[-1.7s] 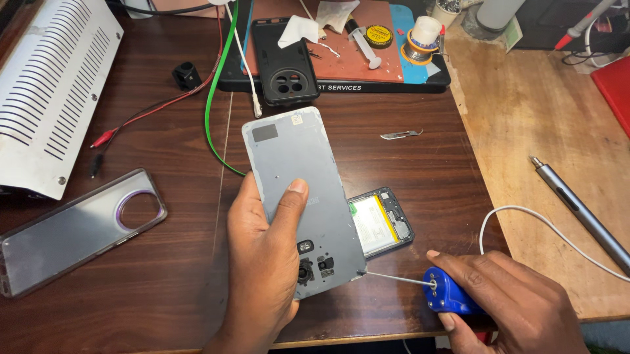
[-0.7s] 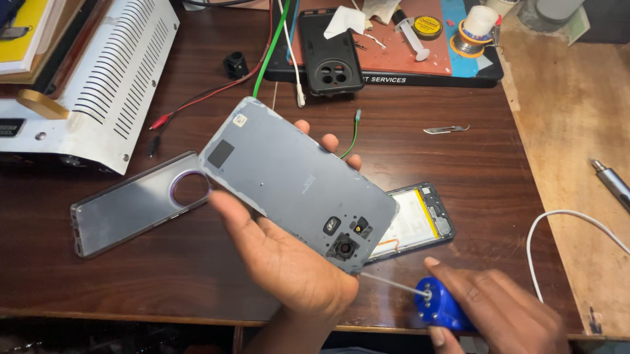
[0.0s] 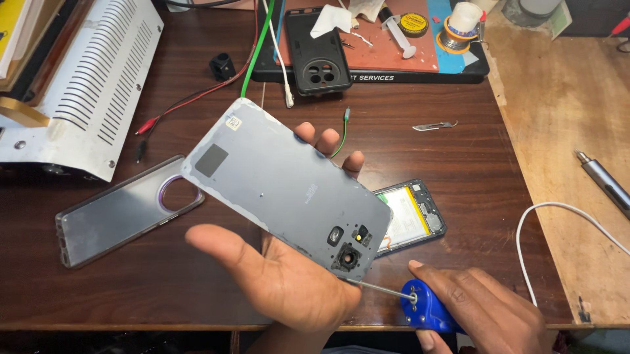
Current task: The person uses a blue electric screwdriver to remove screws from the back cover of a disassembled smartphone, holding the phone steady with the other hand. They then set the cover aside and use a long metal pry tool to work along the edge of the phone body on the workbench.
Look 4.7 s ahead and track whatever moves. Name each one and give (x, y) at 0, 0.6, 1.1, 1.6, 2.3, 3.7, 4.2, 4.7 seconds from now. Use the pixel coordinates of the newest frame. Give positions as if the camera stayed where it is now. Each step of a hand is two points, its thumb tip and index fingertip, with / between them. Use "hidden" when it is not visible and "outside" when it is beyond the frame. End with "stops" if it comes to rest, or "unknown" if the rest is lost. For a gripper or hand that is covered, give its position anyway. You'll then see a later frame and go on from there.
gray phone back cover: (289, 189) (250, 255) (251, 275) (243, 276) (244, 277) (226, 271) (225, 269) (239, 270)
blue electric screwdriver: (428, 308) (436, 315) (414, 313) (406, 321) (421, 315) (438, 308) (434, 311) (462, 315)
left hand: (185, 244)/(260, 126) (197, 180)/(241, 237) (191, 233)/(235, 259) (177, 234)/(224, 256) (177, 236)/(225, 260) (161, 222)/(210, 253) (163, 221)/(211, 252) (177, 226)/(225, 255)
right hand: (417, 317)/(419, 265) (422, 332)/(426, 269) (405, 329)/(410, 272) (393, 342)/(401, 281) (407, 330)/(411, 272) (430, 316)/(434, 265) (427, 318)/(433, 270) (477, 324)/(433, 264)

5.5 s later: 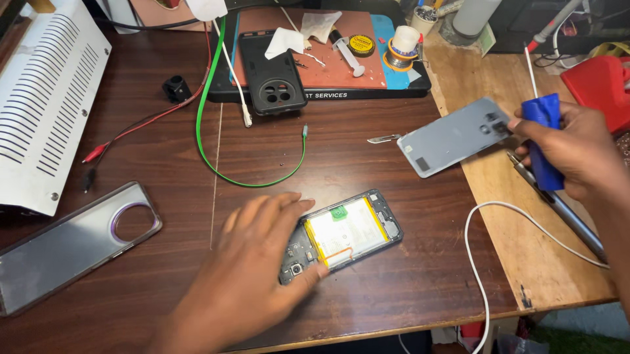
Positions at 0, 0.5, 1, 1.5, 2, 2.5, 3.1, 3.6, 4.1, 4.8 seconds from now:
gray phone back cover: (456, 137) (443, 136) stops
blue electric screwdriver: (543, 141) (516, 112) (526, 121) stops
opened phone body with exposed battery: (335, 237) (335, 236) (324, 252) (329, 257) (336, 255) (336, 255) (338, 261) (339, 254) (336, 256) (336, 250)
long silver pen-shaped tool: (561, 207) (561, 207) (561, 207) (554, 168) (427, 312) (482, 267) (468, 158) (443, 135) (448, 162) (454, 136)
left hand: (316, 270)/(302, 204) (320, 288)/(296, 210) (293, 299)/(286, 215) (290, 304)/(290, 221) (414, 345)/(401, 293) (427, 336)/(397, 297) (317, 305)/(288, 219) (318, 298)/(289, 223) (316, 300)/(290, 224) (321, 299)/(301, 216)
right hand: (512, 122)/(518, 117) (495, 128)/(514, 100) (554, 176)/(563, 158) (547, 182)/(555, 169) (448, 351)/(437, 303) (457, 316)/(451, 285) (489, 210)/(480, 201) (463, 208)/(475, 191) (421, 219)/(434, 201) (420, 202)/(426, 186)

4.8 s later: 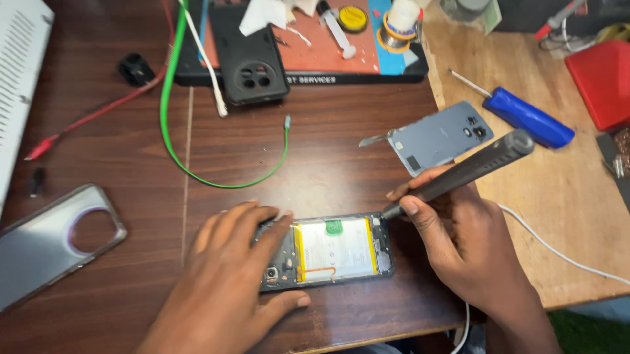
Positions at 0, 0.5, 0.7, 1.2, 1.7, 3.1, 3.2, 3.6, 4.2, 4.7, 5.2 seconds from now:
opened phone body with exposed battery: (321, 251) (323, 247) (324, 246) (323, 229) (319, 234) (313, 231) stops
long silver pen-shaped tool: (459, 175) (449, 167) (448, 167) (422, 132) (452, 128) (440, 146) (442, 144) (470, 132) (444, 163) (447, 154) (450, 154)
left hand: (305, 301)/(284, 215) (339, 288)/(344, 214) (340, 286)/(345, 212) (338, 266)/(341, 196) (353, 231)/(350, 188) (364, 229)/(361, 191) stops
right hand: (410, 203)/(417, 186) (408, 196)/(414, 180) (407, 195)/(412, 180) (395, 170)/(398, 153) (412, 161)/(413, 145) (393, 180)/(399, 158) (394, 180)/(399, 157) (411, 172)/(416, 151) (394, 193)/(398, 173) (397, 190)/(401, 170) (399, 190)/(404, 171)

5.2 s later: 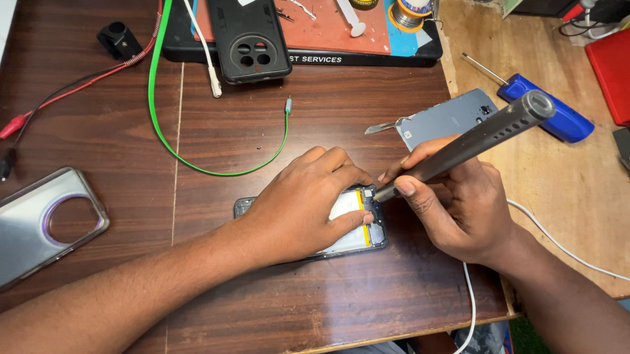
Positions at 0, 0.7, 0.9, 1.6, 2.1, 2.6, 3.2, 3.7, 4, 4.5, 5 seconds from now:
opened phone body with exposed battery: (313, 224) (314, 223) (314, 224) (314, 224) (311, 212) stops
long silver pen-shaped tool: (463, 147) (470, 141) (467, 144) (464, 147) (471, 140) (473, 137) (471, 157) (474, 155) (483, 156) (486, 161) (488, 157)
left hand: (368, 223)/(366, 186) (367, 223)/(363, 187) (367, 223)/(363, 187) (368, 222)/(364, 187) (364, 235)/(362, 175) (365, 237)/(363, 174) (365, 236)/(362, 174) (366, 236)/(363, 175) (359, 212)/(363, 174) (359, 207)/(363, 173) (362, 208)/(363, 172)
right hand: (406, 184)/(412, 163) (416, 180)/(419, 161) (412, 183)/(415, 165) (409, 186)/(414, 165) (412, 175)/(417, 157) (415, 173)/(419, 154) (409, 192)/(418, 170) (412, 193)/(418, 171) (417, 194)/(422, 171) (418, 197)/(424, 173) (421, 192)/(428, 171)

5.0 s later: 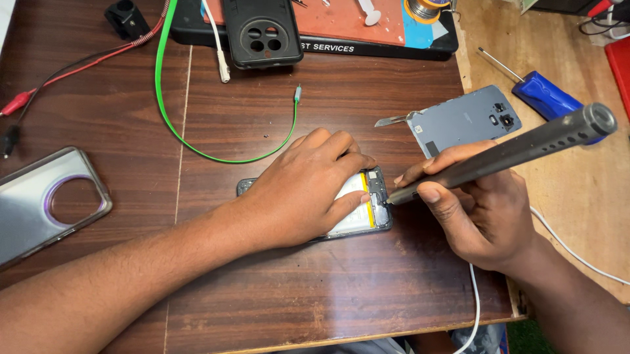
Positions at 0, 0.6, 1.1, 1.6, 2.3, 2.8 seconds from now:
long silver pen-shaped tool: (500, 155) (497, 176) (515, 197) (513, 191) (515, 193) (512, 199)
right hand: (428, 189)/(436, 168) (426, 210)/(432, 187) (431, 221)/(444, 197) (436, 217)/(449, 194) (449, 213)/(464, 190) (433, 221)/(447, 196)

